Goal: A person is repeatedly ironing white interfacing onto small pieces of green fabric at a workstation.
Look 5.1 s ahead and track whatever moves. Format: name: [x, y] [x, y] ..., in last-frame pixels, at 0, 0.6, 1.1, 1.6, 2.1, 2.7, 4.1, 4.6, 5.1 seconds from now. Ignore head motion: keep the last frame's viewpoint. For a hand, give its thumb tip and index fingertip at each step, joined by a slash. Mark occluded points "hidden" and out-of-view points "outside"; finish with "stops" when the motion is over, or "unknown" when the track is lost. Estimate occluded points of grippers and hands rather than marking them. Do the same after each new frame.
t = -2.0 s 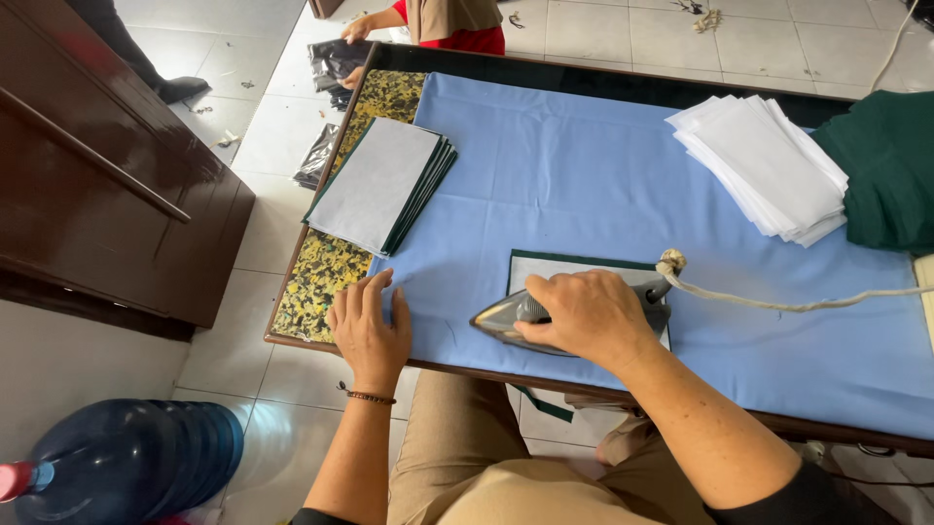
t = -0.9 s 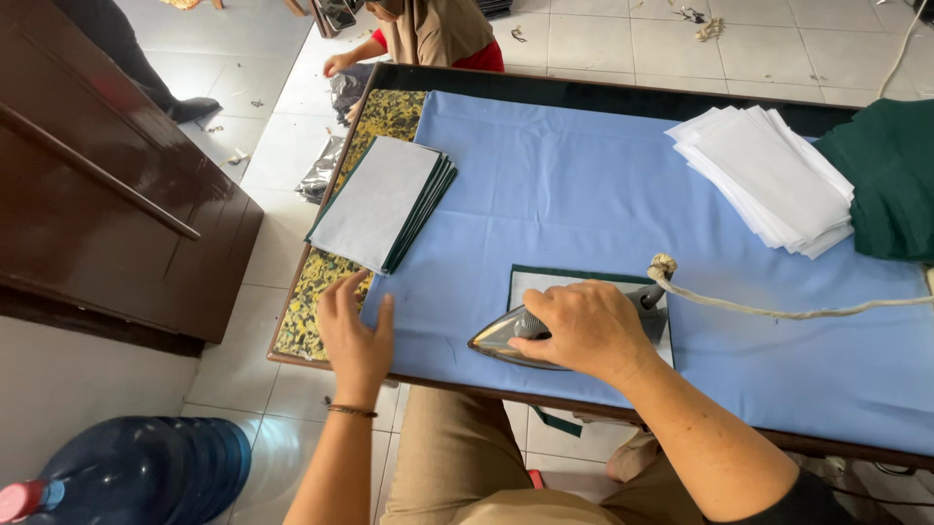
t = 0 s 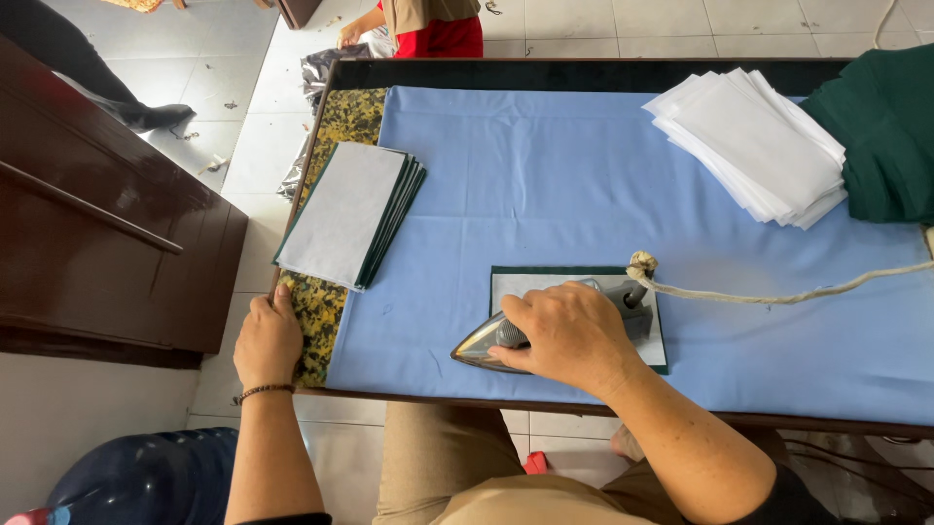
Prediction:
gray electric iron: [552, 330] [556, 330] [567, 304] [620, 306] [637, 310] [663, 307] [567, 326] [658, 330] [780, 319]
left hand: [284, 294]/[272, 315] [285, 298]/[272, 319] [299, 293]/[268, 282] [518, 337]/[507, 300] [516, 339]/[508, 299] [471, 329]/[463, 294] [367, 318]/[349, 298] [513, 304]/[486, 286] [518, 305]/[500, 286]
right hand: [500, 359]/[530, 338] [503, 359]/[528, 335] [510, 311]/[543, 297] [562, 296]/[605, 287] [575, 294]/[631, 285] [598, 288]/[651, 283] [522, 371]/[545, 343] [603, 338]/[641, 321] [726, 281]/[792, 302]

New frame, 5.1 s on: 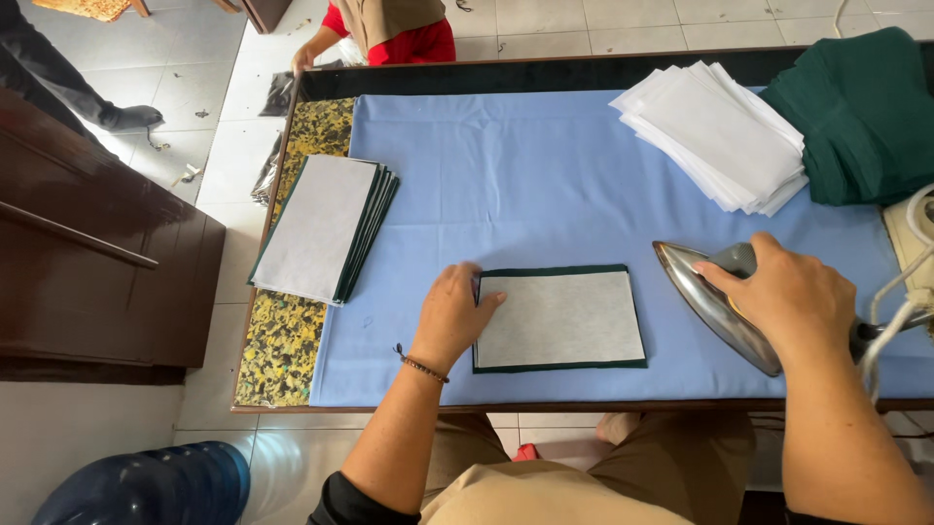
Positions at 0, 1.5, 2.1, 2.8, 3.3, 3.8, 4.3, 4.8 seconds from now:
gray electric iron: [752, 303] [746, 280] [781, 306] stops
green fabric piece with fused white interfacing: [558, 318] [312, 220] stops
green fabric piece: hidden hidden hidden [897, 123] [875, 108] [891, 96] [713, 347] [575, 364]
left hand: [500, 305]/[481, 287] [264, 259]/[252, 245] [385, 308]/[359, 279] unknown
right hand: [699, 270]/[762, 287] [721, 258]/[720, 292] [722, 284]/[781, 279] [907, 203]/[919, 183] [928, 161]/[914, 162] outside [768, 341]/[739, 343] [647, 328]/[647, 304]

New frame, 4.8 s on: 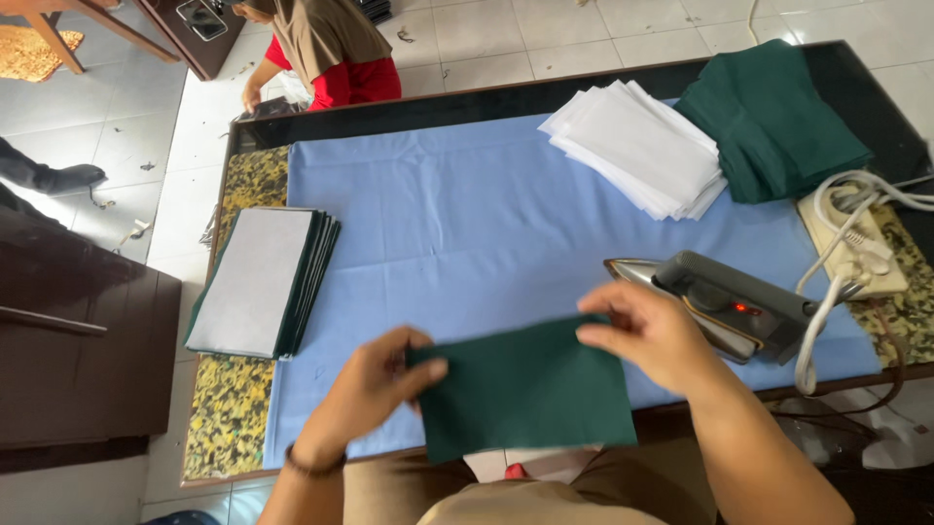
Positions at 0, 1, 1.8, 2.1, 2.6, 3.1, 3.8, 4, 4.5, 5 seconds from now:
green fabric piece: [522, 388] [501, 336] stops
white interfacing sheet: hidden [634, 140] [629, 140] [623, 134] [497, 309] [490, 338] [494, 338] stops
left hand: [444, 375]/[432, 371] [440, 395]/[438, 392] [430, 394]/[426, 389] [419, 384]/[423, 376] [429, 300]/[424, 291] [427, 344]/[407, 317] [429, 351]/[411, 326] [427, 353]/[411, 327] [442, 361]/[427, 332] [447, 372]/[432, 338]
right hand: [587, 342]/[584, 319] [584, 371]/[591, 384] [686, 184]/[681, 194] [666, 163]/[672, 163] [565, 342]/[542, 343] [545, 381]/[520, 380] [545, 391]/[523, 374] [550, 385]/[521, 375] [554, 381]/[526, 377] [598, 376]/[570, 365]

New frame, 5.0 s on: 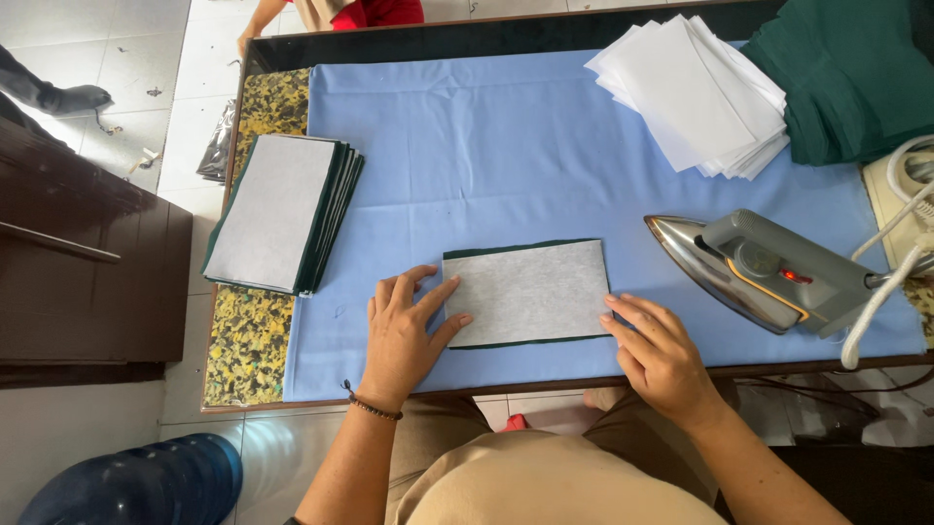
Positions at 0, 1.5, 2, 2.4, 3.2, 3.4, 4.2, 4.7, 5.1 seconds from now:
gray electric iron: [759, 273] [660, 269] [573, 271] [555, 268] [511, 309] [510, 310] [503, 274] [534, 273] [577, 267]
left hand: [470, 324]/[456, 289] [453, 350]/[446, 330] [453, 346]/[448, 332] [452, 346]/[447, 330] [382, 362]/[355, 349] [382, 361]/[358, 346] [396, 355]/[400, 339] [381, 354]/[361, 338] [387, 351]/[378, 338]
right hand: [628, 340]/[600, 326] [609, 247]/[651, 246] [517, 265]/[569, 255] [505, 267]/[546, 253] [458, 334]/[502, 325] [455, 334]/[500, 325] [439, 279]/[489, 264] [469, 274]/[521, 255] [515, 264]/[571, 250]

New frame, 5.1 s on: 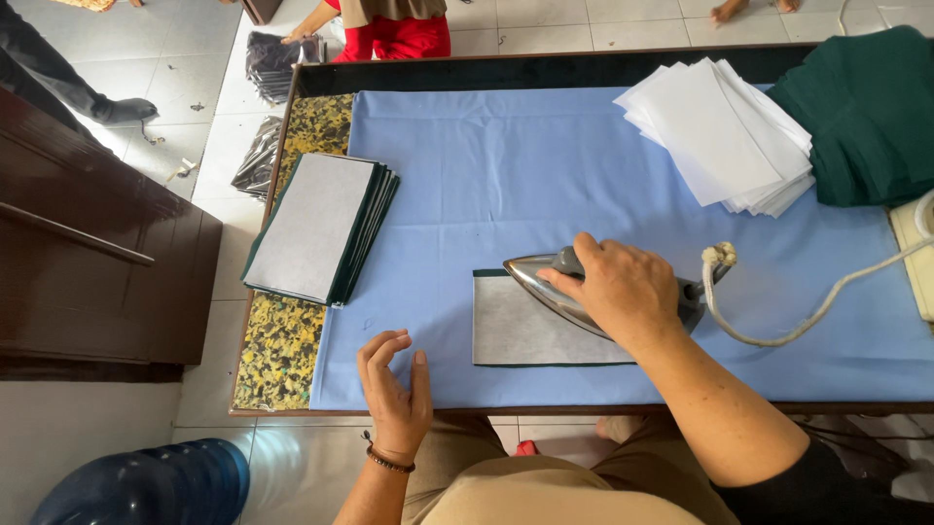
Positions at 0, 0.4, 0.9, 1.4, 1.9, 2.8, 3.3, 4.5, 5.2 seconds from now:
gray electric iron: [606, 292] [630, 293] [627, 330] [554, 336] [536, 301] [524, 336] [594, 299] [622, 294] [620, 293]
left hand: [416, 364]/[409, 349] [420, 364]/[420, 352] [417, 365]/[415, 353] [407, 373]/[381, 357] [407, 371]/[392, 356] [402, 376]/[383, 360] [412, 372]/[412, 357] [203, 277]/[207, 270] [230, 272]/[237, 265]
right hand: [543, 286]/[599, 275] [566, 282]/[625, 273] [575, 339]/[634, 336] [497, 353]/[546, 341] [470, 300]/[520, 284] [471, 366]/[515, 349] [532, 289]/[589, 278] [565, 270]/[617, 272] [560, 260]/[612, 270]

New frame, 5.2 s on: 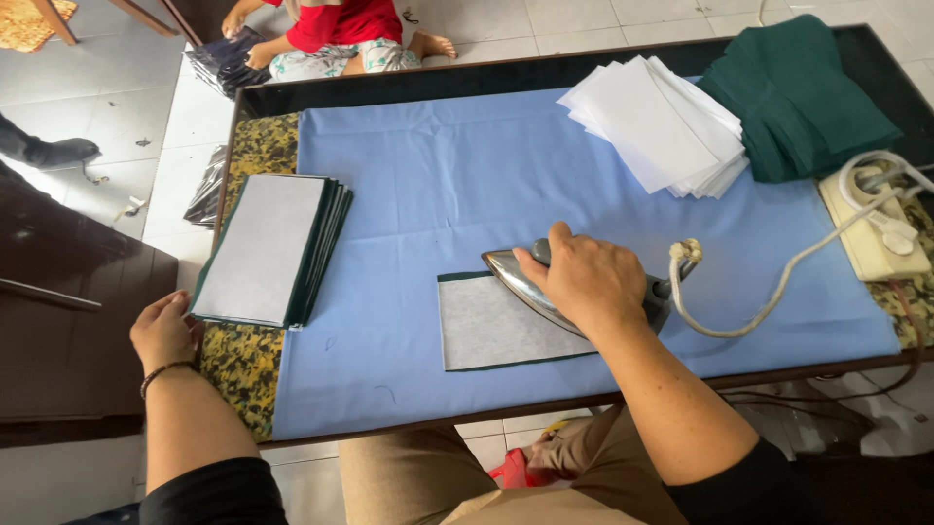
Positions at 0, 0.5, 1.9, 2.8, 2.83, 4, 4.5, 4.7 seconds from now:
gray electric iron: [581, 287] [562, 287] [515, 333] [505, 324] [502, 321] [524, 305] [651, 277] [655, 277]
left hand: [182, 308]/[189, 300] [158, 317]/[157, 306] [166, 314]/[168, 305] [169, 314]/[167, 305] [168, 313]/[165, 306] [449, 405]/[452, 380] [483, 347]/[455, 303] [483, 347]/[454, 303]
right hand: [520, 261]/[572, 266] [494, 279]/[547, 284] [459, 357]/[507, 346] [447, 340]/[500, 323] [446, 340]/[495, 324] [455, 309]/[507, 291] [597, 242]/[645, 228] [567, 316]/[573, 316]

